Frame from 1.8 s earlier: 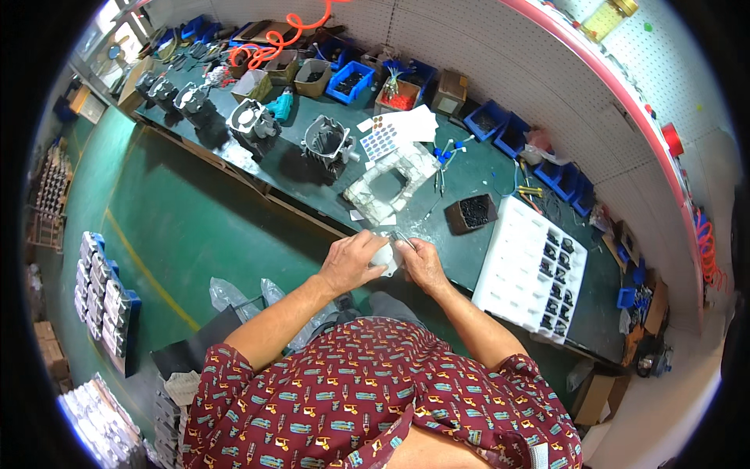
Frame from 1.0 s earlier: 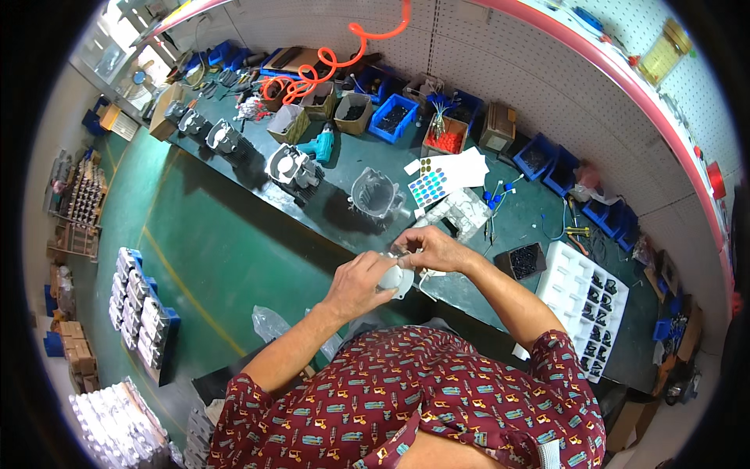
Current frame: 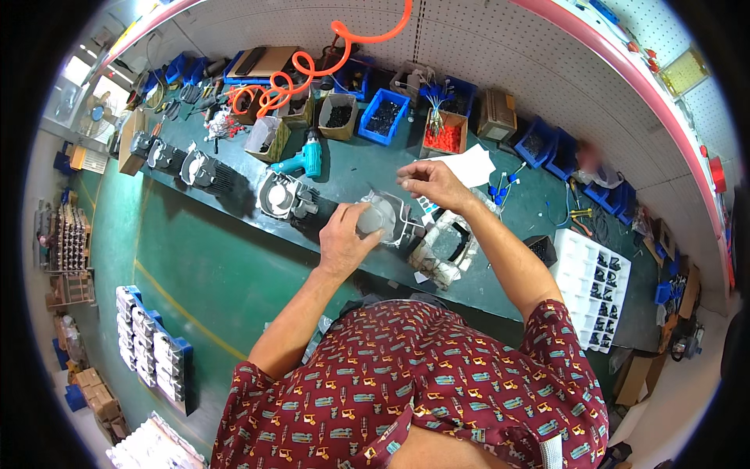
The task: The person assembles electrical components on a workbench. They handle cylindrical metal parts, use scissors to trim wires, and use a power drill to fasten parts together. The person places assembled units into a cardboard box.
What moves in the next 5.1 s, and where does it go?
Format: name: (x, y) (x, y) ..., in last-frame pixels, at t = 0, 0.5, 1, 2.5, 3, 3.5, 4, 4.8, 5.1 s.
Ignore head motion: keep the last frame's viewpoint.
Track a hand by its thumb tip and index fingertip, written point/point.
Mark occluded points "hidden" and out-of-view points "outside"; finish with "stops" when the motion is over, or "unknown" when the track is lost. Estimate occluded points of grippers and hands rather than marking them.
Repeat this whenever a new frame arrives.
teal cordless drill: (307, 157) (307, 157) (307, 157) (307, 157) (307, 157) (328, 169) (303, 155) (234, 230) (221, 229)
left hand: (379, 234)/(368, 208) (387, 233)/(382, 207) (389, 232)/(385, 206) (380, 235)/(380, 213) (291, 164)/(293, 149) (307, 181)/(313, 149) (283, 164)/(283, 140) (232, 231)/(229, 227) (219, 229)/(216, 227)
right hand: (404, 186)/(399, 176) (395, 197)/(385, 186) (395, 196)/(387, 186) (389, 199)/(389, 202) (430, 200)/(429, 199) (448, 314)/(446, 313) (444, 260)/(442, 260) (342, 149)/(345, 144) (368, 148)/(368, 147)

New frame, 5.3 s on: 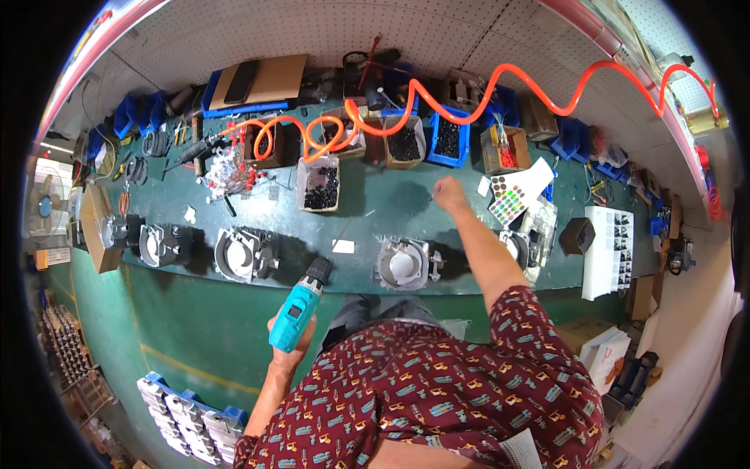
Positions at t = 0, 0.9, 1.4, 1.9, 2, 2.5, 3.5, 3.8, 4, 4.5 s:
teal cordless drill: (296, 312) (309, 326) (312, 337) (310, 335) (310, 338) (308, 342) (255, 300) (308, 283) (344, 288) (414, 289)
handful of small black screws: hidden hidden hidden hidden hidden hidden (389, 206) (449, 262) (486, 268) (528, 257)
left hand: (311, 318)/(308, 320) (324, 330)/(322, 333) (327, 338)/(324, 341) (325, 338)/(322, 341) (325, 341)/(323, 342) (323, 345)/(318, 344) (282, 311)/(279, 303) (329, 302)/(331, 290) (365, 309)/(368, 292) (434, 311)/(435, 290)
right hand: (434, 192)/(435, 190) (388, 147)/(389, 138) (397, 155)/(396, 146) (328, 194)/(322, 191) (325, 202)/(313, 203) (326, 189)/(322, 191) (381, 184)/(377, 188) (457, 252)/(452, 246) (490, 267)/(486, 257) (531, 259)/(525, 251)

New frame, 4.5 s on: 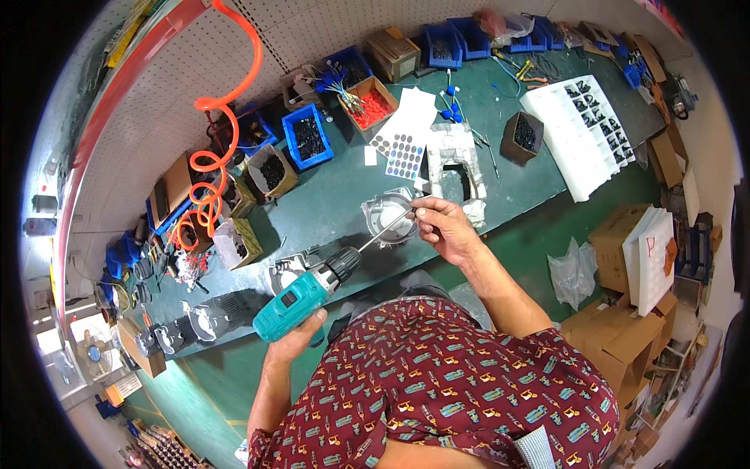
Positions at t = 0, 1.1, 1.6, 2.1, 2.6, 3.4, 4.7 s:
teal cordless drill: (298, 301) (311, 295) (321, 279) (349, 199) (357, 195) (343, 177) (319, 330)
left hand: (321, 314)/(317, 294) (333, 304)/(330, 296) (346, 287)/(338, 270) (355, 233)/(345, 209) (363, 230)/(358, 199) (354, 226)/(347, 190) (349, 336)/(339, 322)
right hand: (420, 212)/(412, 205) (412, 175)/(414, 178) (400, 204)/(396, 191) (399, 202)/(392, 191) (398, 200)/(391, 188) (404, 190)/(398, 185) (387, 196)/(389, 202)

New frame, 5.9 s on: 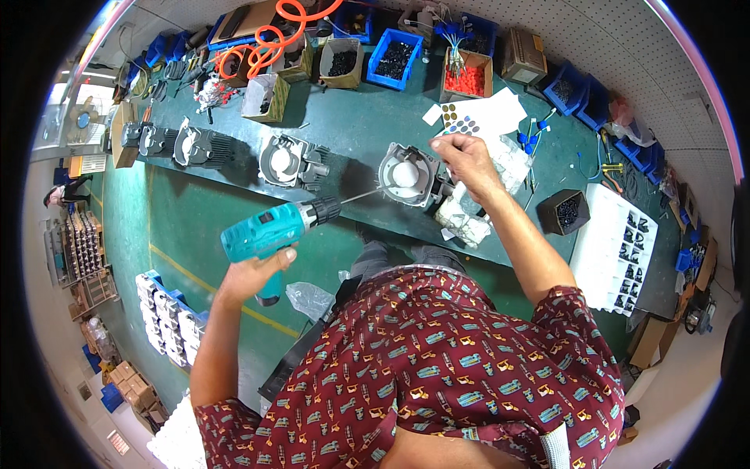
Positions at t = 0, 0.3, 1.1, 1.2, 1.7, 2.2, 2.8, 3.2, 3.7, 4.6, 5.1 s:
teal cordless drill: (270, 230) (284, 198) (340, 221) (352, 231) (351, 219) (294, 221) (287, 228) (278, 226) (267, 240) (323, 201) (341, 158)
handful of small black screws: hidden hidden hidden hidden hidden (454, 168) (430, 162) (427, 169) (404, 175) hidden hidden
left hand: (291, 254)/(289, 239) (295, 229)/(296, 207) (328, 244)/(327, 214) (328, 251)/(337, 221) (352, 249)/(333, 222) (321, 249)/(316, 221) (314, 251)/(309, 229) (304, 252)/(303, 234) (289, 259)/(283, 241) (321, 226)/(313, 197) (327, 190)/(324, 166)
right hand: (433, 147)/(430, 150) (444, 162)/(448, 158) (431, 167)/(437, 179) (431, 165)/(437, 178) (428, 165)/(434, 176) (450, 149)/(443, 150) (431, 154)/(422, 148) (429, 166)/(418, 161) (406, 170)/(399, 169) (418, 157)/(422, 151) (420, 162)/(419, 153)

